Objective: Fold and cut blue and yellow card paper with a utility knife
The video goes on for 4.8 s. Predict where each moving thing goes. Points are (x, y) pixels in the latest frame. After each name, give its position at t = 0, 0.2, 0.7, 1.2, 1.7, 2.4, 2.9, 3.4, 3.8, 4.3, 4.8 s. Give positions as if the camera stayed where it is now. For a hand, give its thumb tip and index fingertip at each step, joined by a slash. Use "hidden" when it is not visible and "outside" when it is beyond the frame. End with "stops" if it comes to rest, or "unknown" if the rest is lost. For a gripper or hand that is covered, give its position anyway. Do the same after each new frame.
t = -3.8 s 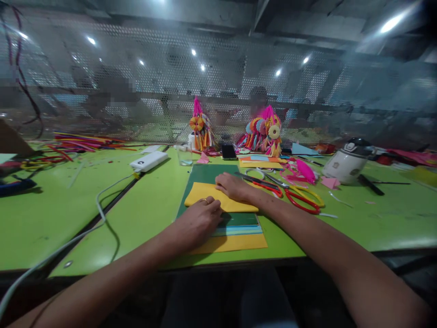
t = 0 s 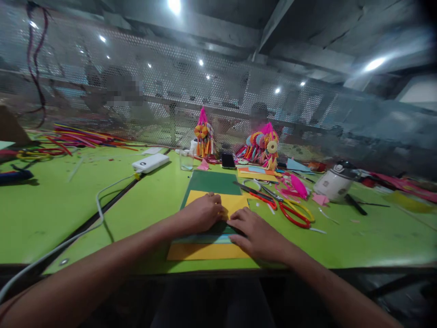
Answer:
folded yellow card paper: (220, 206) (221, 205) (221, 207) (218, 213) (221, 214) (216, 208) (219, 207) (213, 209) (212, 207) (211, 208) (208, 212)
red and black utility knife: (257, 194) (257, 194) (257, 194) (257, 194) (257, 194) (257, 194) (257, 194) (256, 192) (255, 191) (266, 190) (271, 190)
left hand: (223, 215)/(222, 219) (223, 213)/(224, 217) (219, 213)/(223, 214) (210, 201)/(207, 201) (211, 200)/(211, 204) (210, 196)/(213, 195) (208, 195)/(211, 192) (210, 195)/(211, 199) (214, 193)/(211, 198) (211, 193)/(209, 197) (211, 195)/(206, 198)
right hand: (230, 233)/(228, 226) (233, 203)/(232, 196) (235, 203)/(240, 201) (236, 202)/(241, 202) (233, 210)/(228, 203) (229, 202)/(225, 193) (235, 199)/(234, 200) (232, 189)/(231, 187) (256, 193)/(259, 194) (267, 195)/(264, 189) (277, 199)/(271, 190)

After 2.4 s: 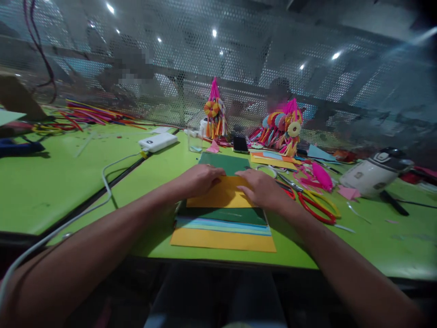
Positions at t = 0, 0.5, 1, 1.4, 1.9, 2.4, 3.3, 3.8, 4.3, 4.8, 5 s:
folded yellow card paper: (224, 193) (228, 192) (221, 194) (220, 192) (219, 193) stops
red and black utility knife: (281, 187) (281, 187) (273, 181) (270, 179) (288, 177) (301, 178) (294, 180) (283, 185) (281, 189) (271, 197) (270, 197)
right hand: (239, 188)/(235, 178) (246, 185)/(245, 186) (244, 174)/(242, 172) (270, 181)/(273, 182) (285, 184)/(281, 176) (299, 189)/(292, 178) (288, 187)/(283, 179) (281, 191)/(273, 183) (279, 193)/(270, 187) (274, 202)/(266, 197) (274, 203)/(266, 198)

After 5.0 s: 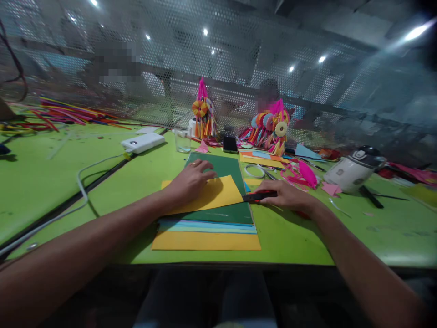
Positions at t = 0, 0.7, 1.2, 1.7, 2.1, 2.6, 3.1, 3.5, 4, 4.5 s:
red and black utility knife: (254, 197) (253, 198) (255, 200) (254, 200) (254, 203) (251, 203) (246, 203) (240, 205) (236, 207) (244, 206)
left hand: (207, 180)/(216, 180) (217, 190)/(224, 192) (216, 189)/(224, 193) (217, 190)/(224, 193) (217, 189)/(224, 192) (217, 189)/(225, 193) (218, 190)/(225, 193) (216, 191)/(225, 193) (219, 191)/(224, 193) (217, 187)/(225, 186)
right hand: (260, 202)/(253, 197) (260, 204)/(251, 198) (264, 205)/(256, 200) (262, 205)/(253, 200) (263, 208)/(255, 204) (259, 209)/(249, 203) (249, 209)/(241, 202) (249, 211)/(241, 204) (243, 214)/(235, 207) (252, 213)/(243, 206)

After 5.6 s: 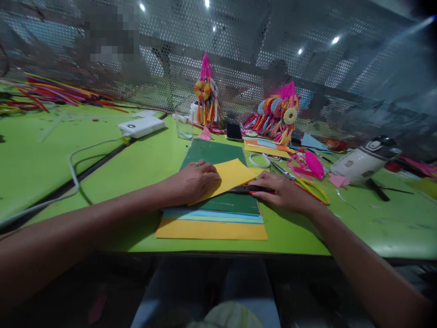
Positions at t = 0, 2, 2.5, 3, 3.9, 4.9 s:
red and black utility knife: (248, 189) (217, 198) (209, 201) (212, 206) (274, 178) (316, 187)
right hand: (255, 194)/(245, 187) (237, 203)/(228, 197) (232, 204)/(225, 199) (231, 205)/(225, 202) (279, 185)/(278, 178) unknown

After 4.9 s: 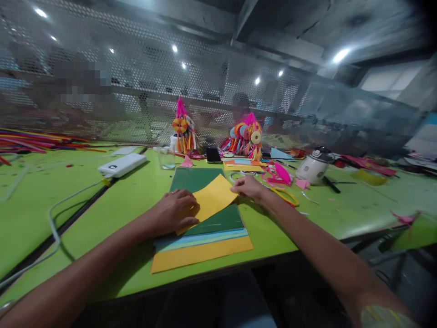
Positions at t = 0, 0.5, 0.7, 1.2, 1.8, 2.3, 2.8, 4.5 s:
folded yellow card paper: (205, 201) (199, 204) (197, 204) (195, 207) (196, 208) (209, 195) (218, 155) (201, 178)
left hand: (198, 221)/(197, 207) (204, 194)/(199, 182) (209, 194)/(202, 191) (204, 194)/(199, 197) (205, 196)/(202, 197) (213, 182)/(210, 181) (189, 161)/(195, 182) (194, 171)/(198, 170)

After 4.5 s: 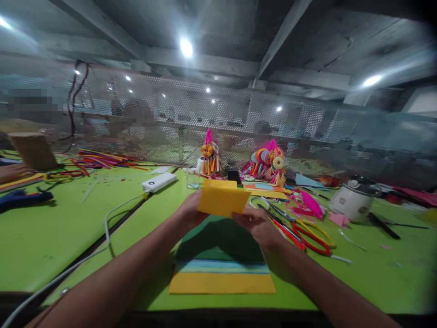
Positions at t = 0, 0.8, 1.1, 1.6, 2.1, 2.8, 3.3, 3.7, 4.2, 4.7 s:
folded yellow card paper: (224, 199) (224, 197) (225, 197) (226, 197) (226, 198) (225, 198) (225, 198) (226, 199) (224, 201) (229, 215)
left hand: (218, 191)/(221, 191) (224, 192)/(227, 190) (228, 196)/(229, 189) (225, 198)/(228, 195) (214, 189)/(221, 190) (226, 193)/(227, 191) (223, 190)/(227, 189) (223, 190)/(227, 189) (225, 194)/(227, 193) (232, 203)/(234, 204)
right hand: (234, 218)/(230, 223) (235, 207)/(235, 221) (236, 206)/(239, 222) (237, 204)/(239, 222) (237, 204)/(240, 223) (236, 205)/(240, 223) (237, 205)/(239, 224) (236, 205)/(239, 224) (252, 191)/(251, 192) (239, 200)/(238, 208)

